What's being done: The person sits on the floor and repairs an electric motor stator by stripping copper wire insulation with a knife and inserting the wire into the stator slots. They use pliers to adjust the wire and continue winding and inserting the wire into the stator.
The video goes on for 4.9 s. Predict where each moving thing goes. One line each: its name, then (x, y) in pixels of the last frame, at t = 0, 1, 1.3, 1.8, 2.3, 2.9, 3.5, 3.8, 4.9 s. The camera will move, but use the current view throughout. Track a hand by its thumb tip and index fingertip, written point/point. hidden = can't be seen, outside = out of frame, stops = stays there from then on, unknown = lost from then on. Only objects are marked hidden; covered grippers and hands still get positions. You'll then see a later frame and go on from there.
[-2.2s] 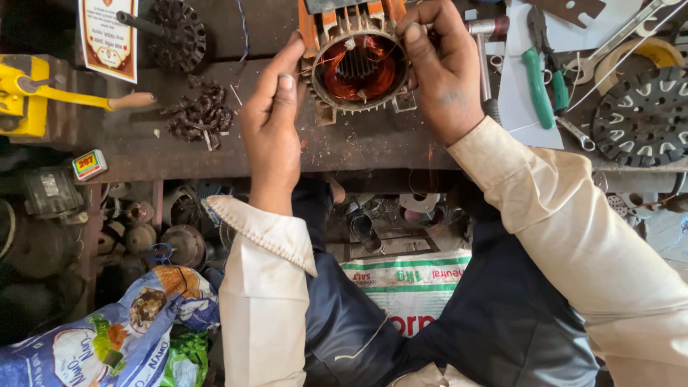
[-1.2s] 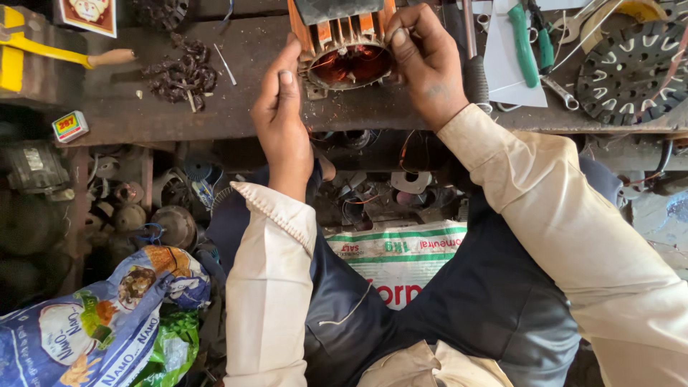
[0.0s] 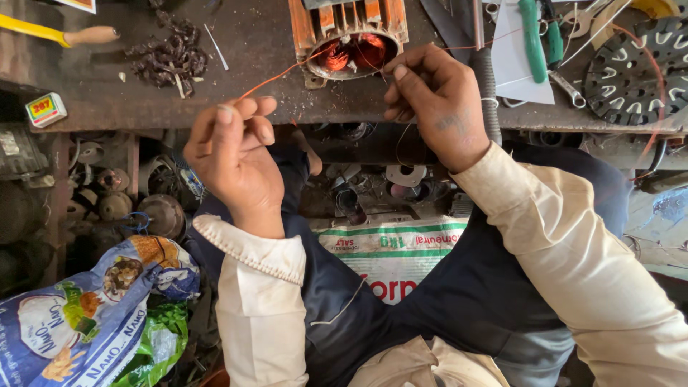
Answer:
green-handled pliers: (540, 30) (540, 30) (540, 30) (540, 30) (540, 30) (540, 30) (540, 30) (540, 30) (434, 226)
copper wire lead: (274, 78) (300, 77) (304, 67) (350, 99) (363, 91) (351, 93) (348, 94) (349, 91) (365, 94)
thin copper wire lead: (381, 71) (396, 69) (390, 83) (372, 96) (379, 89) (365, 90) (367, 88) (371, 91) (376, 93)
left hand: (223, 111)/(242, 106) (241, 69)/(235, 63) (285, 85)/(278, 76) (360, 139)/(365, 133) (380, 145)/(374, 124) unknown
right hand: (402, 69)/(392, 69) (411, 82)/(408, 65) (407, 104)/(402, 92) (376, 123)/(367, 123) (382, 112)/(373, 111) (371, 117)/(368, 118) (386, 160)/(388, 160) (477, 98)/(480, 94) (428, 224)/(413, 223)

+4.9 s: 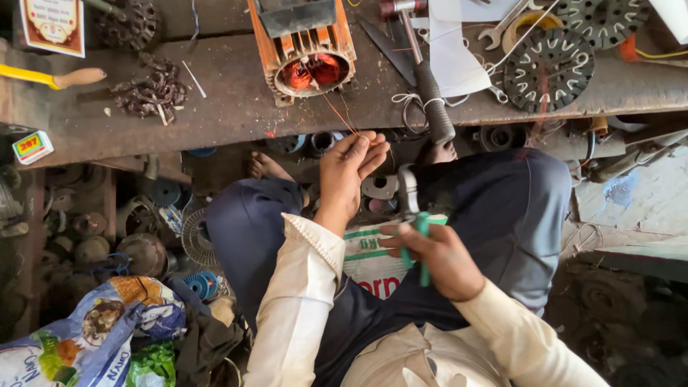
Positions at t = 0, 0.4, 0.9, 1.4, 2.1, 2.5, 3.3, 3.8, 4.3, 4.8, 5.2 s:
green-handled pliers: (414, 220) (396, 195) (390, 193) (387, 208) (401, 254) (404, 251) (455, 2) (467, 18) stops
large metal scissors: (406, 70) (406, 70) (406, 70) (406, 70) (406, 70) (406, 70) (406, 70) (406, 70) (406, 70) (410, 74) (430, 32)
mallet with dark grip and red head: (425, 73) (425, 73) (425, 73) (425, 73) (425, 73) (425, 73) (425, 73) (416, 58) (443, 12) (457, 39) (457, 39)
copper wire lead: (338, 113) (335, 116) (343, 114) (336, 117) (321, 134) (321, 134) (321, 134) (321, 134) (321, 134) (311, 111) (347, 145)
thin copper wire lead: (347, 111) (348, 114) (352, 113) (350, 113) (351, 133) stops
left hand: (363, 141)/(372, 137) (363, 141)/(374, 139) (369, 141)/(378, 140) (367, 145)/(377, 143) (90, 281)/(59, 297) (140, 54)/(111, 34) (203, 39)/(180, 21) (196, 44)/(176, 31) (211, 82)/(200, 70) (303, 130)/(304, 96) (332, 121)/(312, 86)
right hand: (409, 221)/(396, 223) (391, 229)/(370, 206) (392, 217)/(372, 205) (394, 237)/(382, 224) (410, 276)/(398, 271) (408, 279)/(396, 274) (457, 27)/(466, 11) (412, 67)/(426, 47) (440, 27)/(439, 6) (397, 76)/(406, 38) (440, 46)/(442, 12)

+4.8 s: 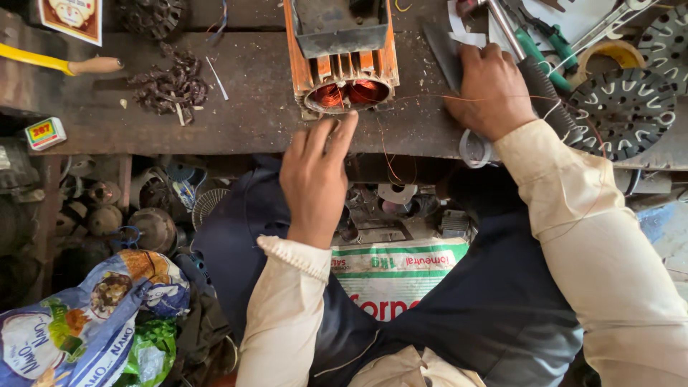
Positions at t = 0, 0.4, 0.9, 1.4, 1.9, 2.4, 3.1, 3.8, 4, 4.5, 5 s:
large metal scissors: (462, 91) (497, 52) (590, 111) (435, 301) (402, 311) (397, 310) (450, 277) (384, 196) (397, 173) (381, 209) (366, 209)
copper wire lead: (349, 116) (381, 158) (379, 155) (341, 129) (354, 132) (331, 138) (347, 149) (334, 148) (344, 164) (343, 153) (341, 151)
left hand: (340, 144)/(349, 111) (374, 142)/(360, 102) (398, 197)/(389, 156) (348, 187)/(350, 169) (346, 183)/(348, 173) (324, 182)/(329, 179) (343, 208)/(351, 190) (315, 208)/(325, 207) (320, 213)/(329, 212) (335, 214)/(341, 213) (332, 208)/(339, 209)
right hand: (447, 91)/(466, 51) (506, 70)/(516, 34) (591, 122)/(632, 60) (443, 333)/(439, 253) (403, 345)/(410, 269) (407, 348)/(394, 271) (452, 284)/(449, 269) (376, 196)/(365, 181) (377, 188)/(372, 174) (374, 197)/(368, 186) (370, 194)/(366, 181)

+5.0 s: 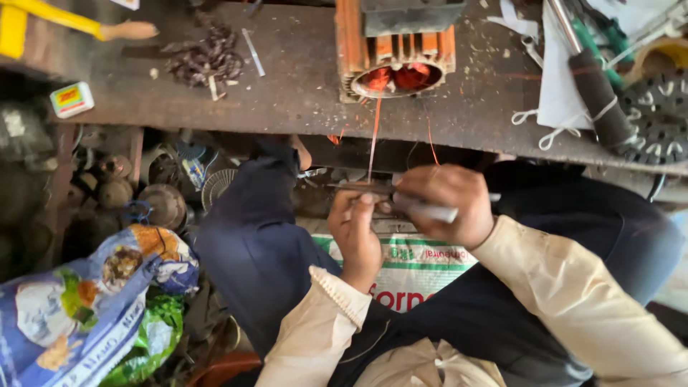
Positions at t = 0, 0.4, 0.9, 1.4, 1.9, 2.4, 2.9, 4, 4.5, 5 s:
large metal scissors: (406, 200) (434, 186) (470, 140) (441, 170) (438, 169) (439, 172) (429, 193) (414, 163) (425, 161) (425, 166)
copper wire lead: (374, 140) (376, 138) (371, 149) (317, 127) (368, 151) (368, 148) (366, 145) (355, 142) (362, 151) (369, 162)
left hand: (369, 196)/(375, 197) (379, 195)/(385, 195) (386, 201)/(376, 200) (311, 162)/(289, 141) (353, 197)/(363, 212) (365, 207)/(370, 221) (367, 208)/(373, 219) (337, 189)/(344, 194) (348, 201)/(353, 217) (355, 204)/(364, 220)
right hand: (413, 184)/(411, 171) (417, 177)/(416, 173) (463, 149)/(464, 144) (436, 176)/(439, 167) (419, 179)/(414, 163) (416, 184)/(410, 169) (413, 203)/(409, 192) (402, 176)/(396, 156) (406, 189)/(396, 167) (402, 189)/(396, 174)

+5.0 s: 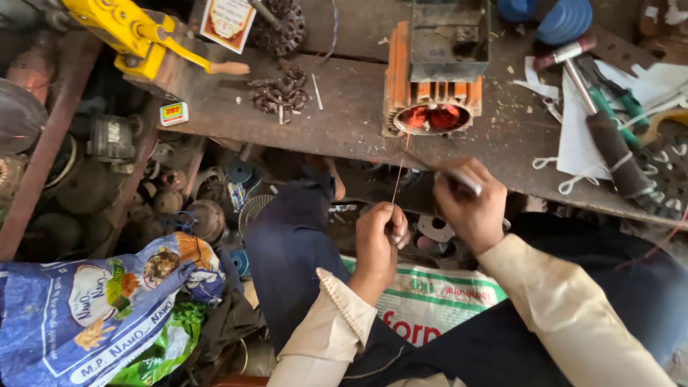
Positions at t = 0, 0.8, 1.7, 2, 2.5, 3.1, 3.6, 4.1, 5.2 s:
large metal scissors: (449, 174) (443, 165) (448, 169) (418, 205) (437, 164) (437, 195) (450, 175) (434, 165) (438, 207)
copper wire lead: (400, 172) (411, 137) (400, 158) (396, 155) (384, 137) (397, 158) (396, 158) (379, 148) (397, 156)
left hand: (384, 208)/(391, 223) (409, 193)/(411, 182) (385, 205)/(386, 219) (387, 205)/(397, 211) (370, 172)/(357, 153) (380, 202)/(380, 216) (378, 203)/(382, 216) (361, 176)/(359, 184) (382, 199)/(381, 220)
right hand: (428, 194)/(424, 179) (436, 174)/(435, 158) (431, 193)/(428, 169) (430, 195)/(428, 177) (434, 173)/(433, 155) (428, 200)/(424, 184) (425, 193)/(422, 174) (429, 173)/(426, 153) (429, 209)/(421, 191)

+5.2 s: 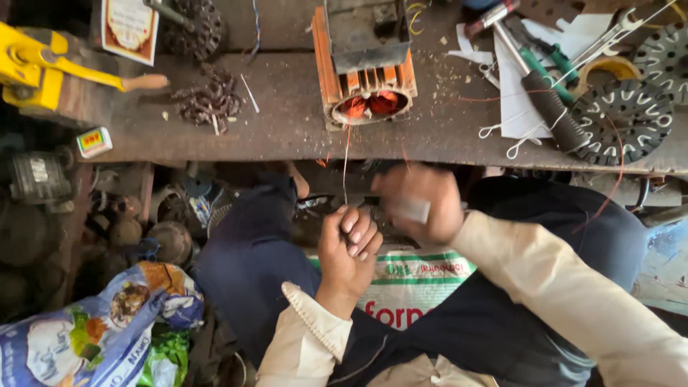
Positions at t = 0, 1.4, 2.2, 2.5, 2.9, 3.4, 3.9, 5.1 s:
large metal scissors: (398, 206) (423, 184) (430, 172) (423, 150) (411, 188) (407, 194) (453, 156) (415, 188)
copper wire lead: (346, 163) (373, 149) stops
thin copper wire lead: (405, 151) (387, 152) (386, 151) (388, 149) (391, 147) (387, 152) (387, 141) (383, 153)
left hand: (342, 208)/(343, 230) (382, 195)/(392, 190) (381, 198)/(392, 198) (379, 198)/(388, 195) (379, 197)/(388, 194) (378, 198)/(385, 192) (388, 184)/(382, 174) (360, 186)/(367, 190)
right hand: (390, 210)/(378, 194) (425, 191)/(420, 176) (417, 186)/(414, 170) (417, 178)/(412, 165) (412, 192)/(411, 178) (411, 192)/(410, 180) (448, 164)/(446, 155) (415, 188)/(413, 175)

